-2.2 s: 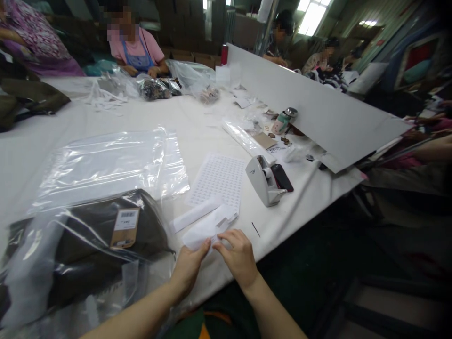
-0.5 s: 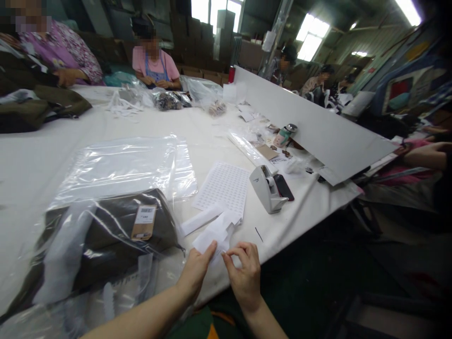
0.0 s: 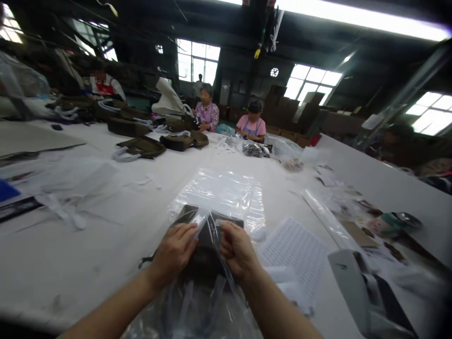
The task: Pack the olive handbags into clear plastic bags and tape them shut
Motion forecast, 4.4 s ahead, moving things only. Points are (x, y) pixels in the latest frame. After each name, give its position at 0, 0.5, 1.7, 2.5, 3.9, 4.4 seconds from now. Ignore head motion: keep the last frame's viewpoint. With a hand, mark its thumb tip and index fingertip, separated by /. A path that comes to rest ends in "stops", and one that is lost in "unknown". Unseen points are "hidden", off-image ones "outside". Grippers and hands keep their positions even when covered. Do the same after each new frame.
olive handbag in clear plastic bag: (205, 254) (210, 252) (203, 236) (210, 244) (207, 237) (211, 234)
left hand: (198, 245)/(204, 234) (182, 233)/(189, 225) (122, 268)/(125, 271) (153, 201)/(160, 194) (139, 289)/(138, 285) (123, 298)/(141, 298)
right hand: (221, 223)/(226, 231) (188, 209)/(190, 212) (139, 281)/(133, 273) (275, 229)/(272, 226) (257, 291)/(252, 285) outside/(180, 317)

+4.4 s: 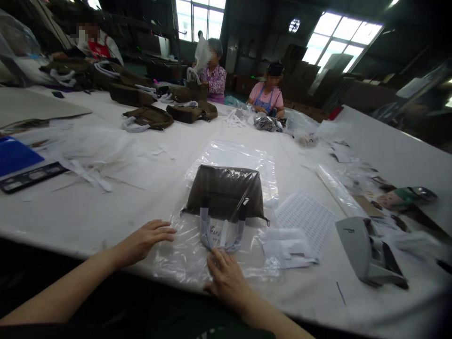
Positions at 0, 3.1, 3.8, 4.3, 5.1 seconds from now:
olive handbag in clear plastic bag: (225, 201) (227, 206) (224, 208) (232, 205) (227, 216)
left hand: (158, 243)/(173, 244) (228, 222)/(223, 206) (221, 222)/(216, 206) (211, 256)/(212, 222) (185, 250)/(187, 253)
right hand: (204, 292)/(206, 260) (367, 252)/(374, 261) (249, 188)/(243, 179) (260, 245)/(251, 243) (251, 245)/(253, 258)

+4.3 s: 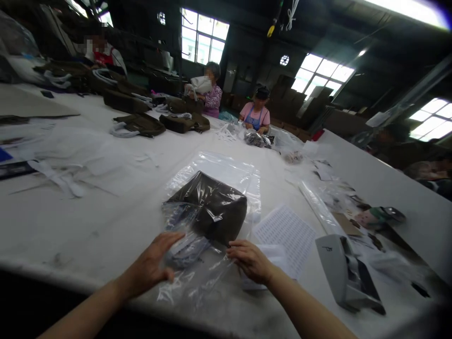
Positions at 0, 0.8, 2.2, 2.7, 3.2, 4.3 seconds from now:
olive handbag in clear plastic bag: (208, 217) (202, 228) hidden hidden (202, 232) (197, 237)
piece of clear tape: hidden hidden (365, 276) (380, 287) hidden hidden
left hand: (176, 273)/(184, 234) (149, 266)/(153, 269) unknown
right hand: (233, 261)/(225, 258) (222, 261)/(225, 276) (373, 282)/(376, 279) (395, 291)/(386, 289) (324, 266)/(331, 278) (183, 306)/(172, 294)

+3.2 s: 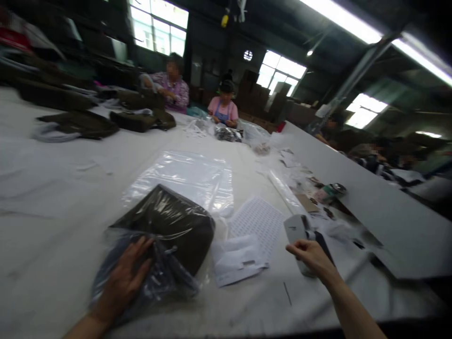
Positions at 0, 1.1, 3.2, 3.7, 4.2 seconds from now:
olive handbag in clear plastic bag: (161, 245) (152, 252) hidden hidden hidden
left hand: (146, 264)/(145, 242) (83, 278)/(94, 277) unknown
right hand: (284, 249)/(290, 258) outside/(113, 336) (245, 267)/(238, 261) (262, 240)/(263, 238) (288, 267)/(286, 256)

